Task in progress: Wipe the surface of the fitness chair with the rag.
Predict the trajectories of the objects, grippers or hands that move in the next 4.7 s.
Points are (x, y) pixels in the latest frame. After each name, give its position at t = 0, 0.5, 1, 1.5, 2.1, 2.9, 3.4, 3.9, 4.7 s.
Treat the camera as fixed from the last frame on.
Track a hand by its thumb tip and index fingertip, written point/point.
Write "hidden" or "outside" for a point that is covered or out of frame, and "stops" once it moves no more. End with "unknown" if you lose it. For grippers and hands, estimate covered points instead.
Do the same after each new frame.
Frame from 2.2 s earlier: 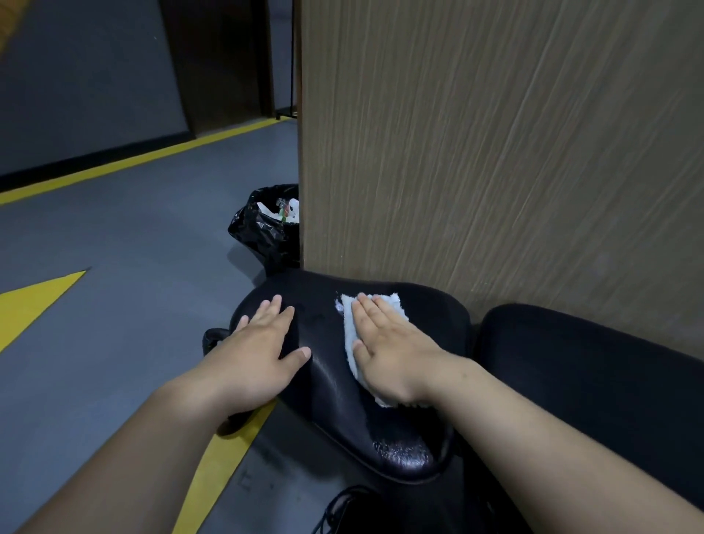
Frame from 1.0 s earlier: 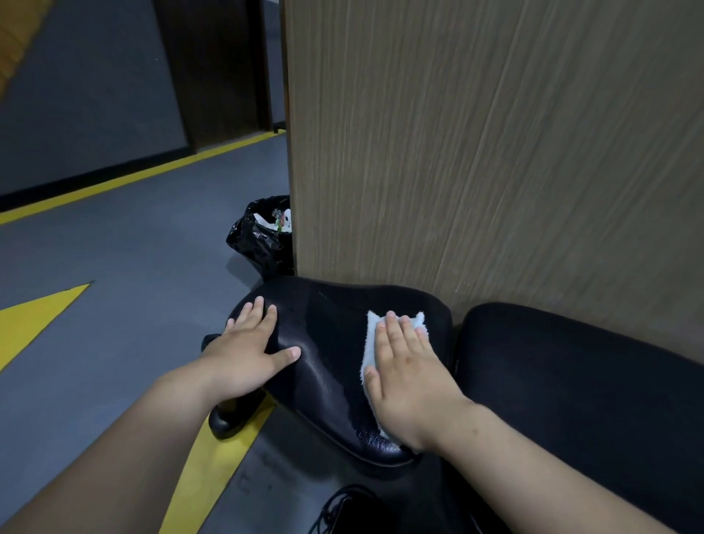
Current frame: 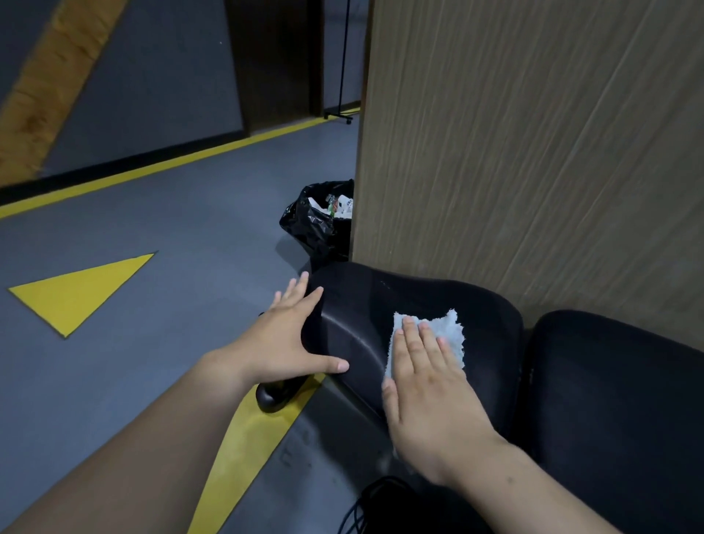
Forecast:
light blue rag with zigzag edges: (424, 369) (341, 317) (410, 369) (322, 317) (373, 289) (421, 368) (471, 363) (490, 319) (494, 340)
left hand: (349, 366)/(323, 282) (312, 342)/(300, 286) (335, 386)/(288, 284) (330, 380)/(273, 280) (341, 383)/(305, 272) (347, 385)/(315, 277) (407, 357)/(381, 283) (409, 361)/(390, 294) (410, 357)/(391, 292)
right hand: (387, 381)/(404, 344) (309, 323)/(320, 277) (398, 369)/(377, 318) (299, 314)/(296, 274) (352, 266)/(363, 266) (400, 363)/(405, 313) (447, 347)/(460, 306) (482, 294)/(487, 305) (472, 317)/(493, 291)

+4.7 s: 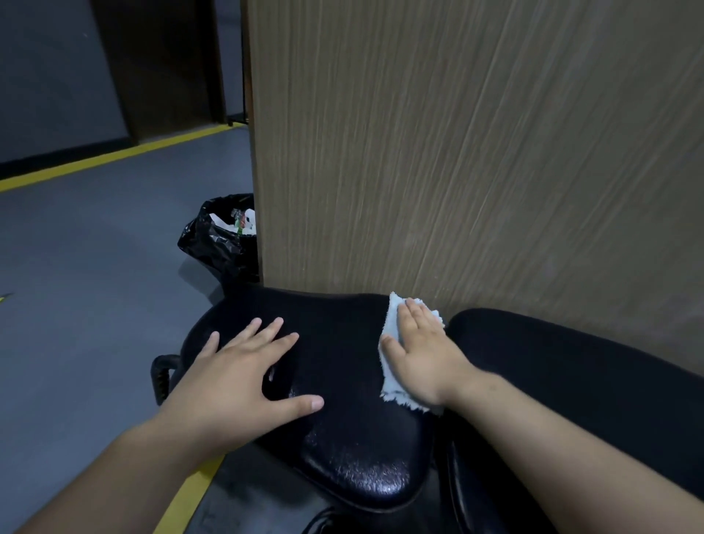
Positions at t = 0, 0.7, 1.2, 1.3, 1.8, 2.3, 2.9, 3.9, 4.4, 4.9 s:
light blue rag with zigzag edges: (409, 350) (319, 315) (234, 325) (225, 335) (205, 359) (289, 390) (382, 447) (377, 420) (384, 440) (395, 419)
left hand: (322, 393)/(300, 318) (266, 400)/(219, 296) (221, 414)/(196, 314) (211, 413)/(172, 314) (192, 423)/(171, 329) (205, 375)/(214, 310) (325, 369)/(319, 328) (319, 370)/(322, 331) (374, 435)/(343, 416) (335, 394)/(336, 385)
right hand: (386, 331)/(403, 300) (286, 293)/(295, 296) (202, 305)/(217, 315) (193, 316)/(211, 324) (169, 383)/(178, 321) (246, 445)/(286, 370) (347, 455)/(381, 366) (347, 407)/(387, 349) (380, 376)/(360, 356) (435, 397)/(464, 377)

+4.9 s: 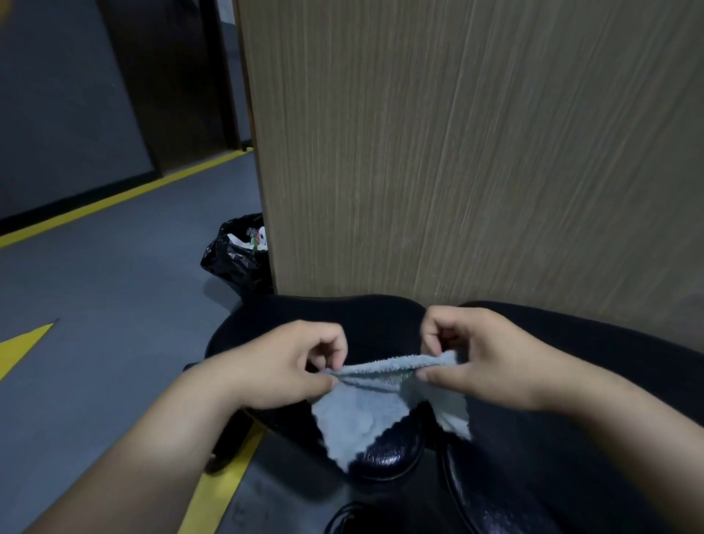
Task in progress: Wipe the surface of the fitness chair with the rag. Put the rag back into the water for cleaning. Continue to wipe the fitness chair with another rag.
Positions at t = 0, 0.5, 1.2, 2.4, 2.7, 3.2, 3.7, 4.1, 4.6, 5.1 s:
light blue rag with zigzag edges: (385, 396) (367, 348) (372, 339) hidden hidden hidden hidden hidden hidden hidden
left hand: (334, 380)/(333, 371) (321, 310)/(341, 326) (365, 343)/(367, 307) outside outside outside outside outside outside outside
right hand: (418, 375)/(441, 355) (407, 340)/(422, 323) (393, 353)/(397, 309) unknown

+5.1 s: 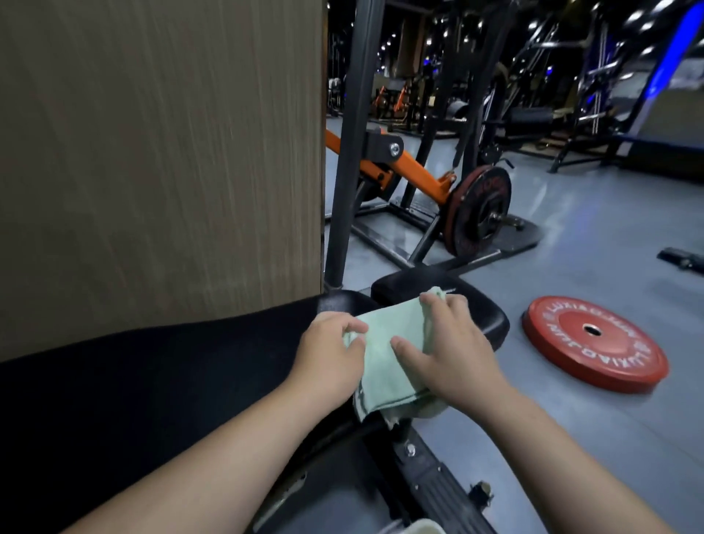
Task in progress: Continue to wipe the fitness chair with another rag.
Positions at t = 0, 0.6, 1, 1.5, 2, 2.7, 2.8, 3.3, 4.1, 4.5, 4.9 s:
mint green rag: (396, 358) (375, 343) (374, 330) (446, 324) (403, 292) (420, 293) (416, 287) (459, 306) (406, 289) (459, 296) (454, 329)
left hand: (362, 333)/(372, 326) (348, 366)/(317, 323) (348, 366)/(317, 325) (397, 348)/(362, 308) (401, 363)/(366, 313) stops
right hand: (391, 338)/(419, 295) (347, 327)/(354, 301) (348, 316)/(349, 299) (419, 322)/(421, 300) (375, 285)/(379, 265) (395, 283)/(398, 266) (389, 274)/(395, 261) (438, 304)/(442, 283) (383, 285)/(391, 265) (441, 291)/(448, 272) (433, 324)/(434, 299)

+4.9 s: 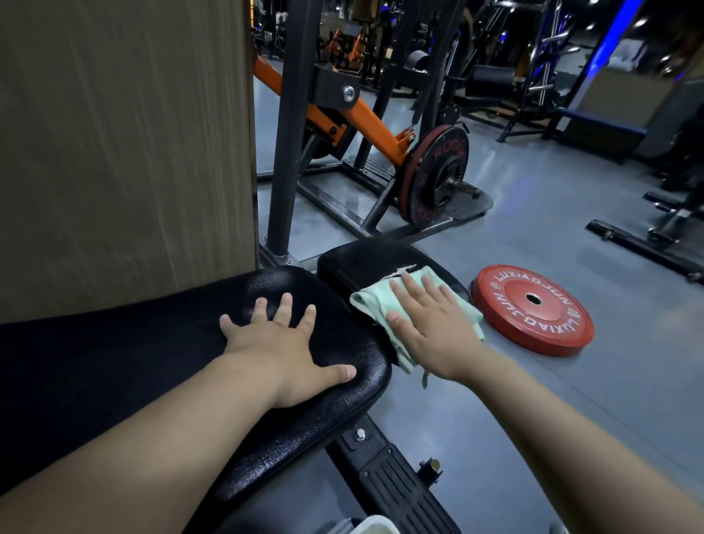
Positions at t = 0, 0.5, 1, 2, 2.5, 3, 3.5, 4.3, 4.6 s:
mint green rag: (416, 315) (341, 260) (360, 246) (423, 270) (447, 303) (416, 320) (353, 262) (315, 415) (326, 393)
left hand: (356, 367)/(313, 302) (352, 365)/(312, 299) (351, 366)/(312, 298) (355, 366)/(315, 301) (359, 369)/(317, 304) (356, 370)/(314, 305) (351, 366)/(310, 301) (274, 386)/(286, 340) (278, 420)/(270, 379)
right hand: (392, 312)/(393, 278) (308, 262)/(312, 252) (336, 233)/(348, 250) (413, 258)/(425, 249) (445, 303)/(454, 277) (387, 329)/(387, 300) (319, 267)/(326, 234) (297, 407)/(280, 382) (301, 395)/(313, 373)

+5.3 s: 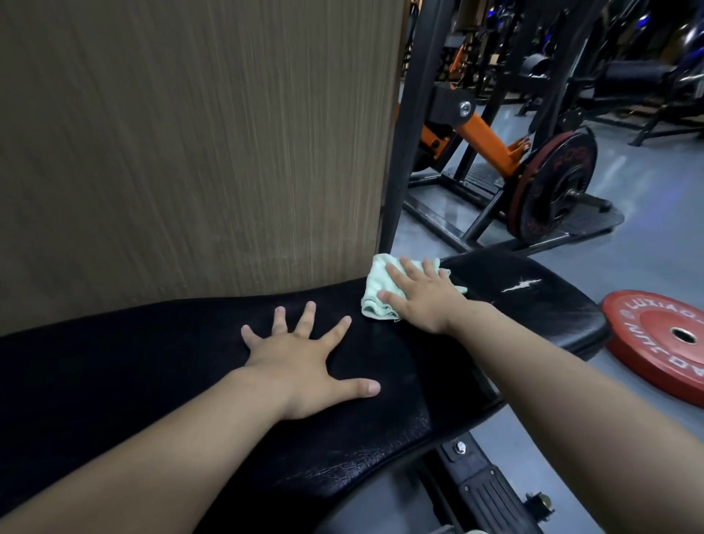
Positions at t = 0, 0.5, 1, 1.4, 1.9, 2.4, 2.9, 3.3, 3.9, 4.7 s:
mint green rag: (405, 288) (439, 395) (369, 300) (390, 386) (328, 344) (308, 346) (256, 473) (242, 325) (167, 521) (175, 321)
left hand: (377, 386)/(349, 314) (363, 375)/(332, 313) (280, 411)/(257, 335) (280, 415)/(258, 340) (272, 406)/(250, 335) (171, 447)/(155, 371) (92, 504)/(86, 400) (90, 504)/(86, 396) (63, 511)/(64, 406) outside
right hand: (382, 292)/(390, 263) (409, 408)/(402, 345) (328, 303)/(339, 271) (349, 402)/(347, 343) (277, 358)/(283, 309) (253, 366)/(260, 315) (194, 492)/(179, 427) (189, 334)/(196, 295) outside/(105, 458) (110, 330)/(130, 293)

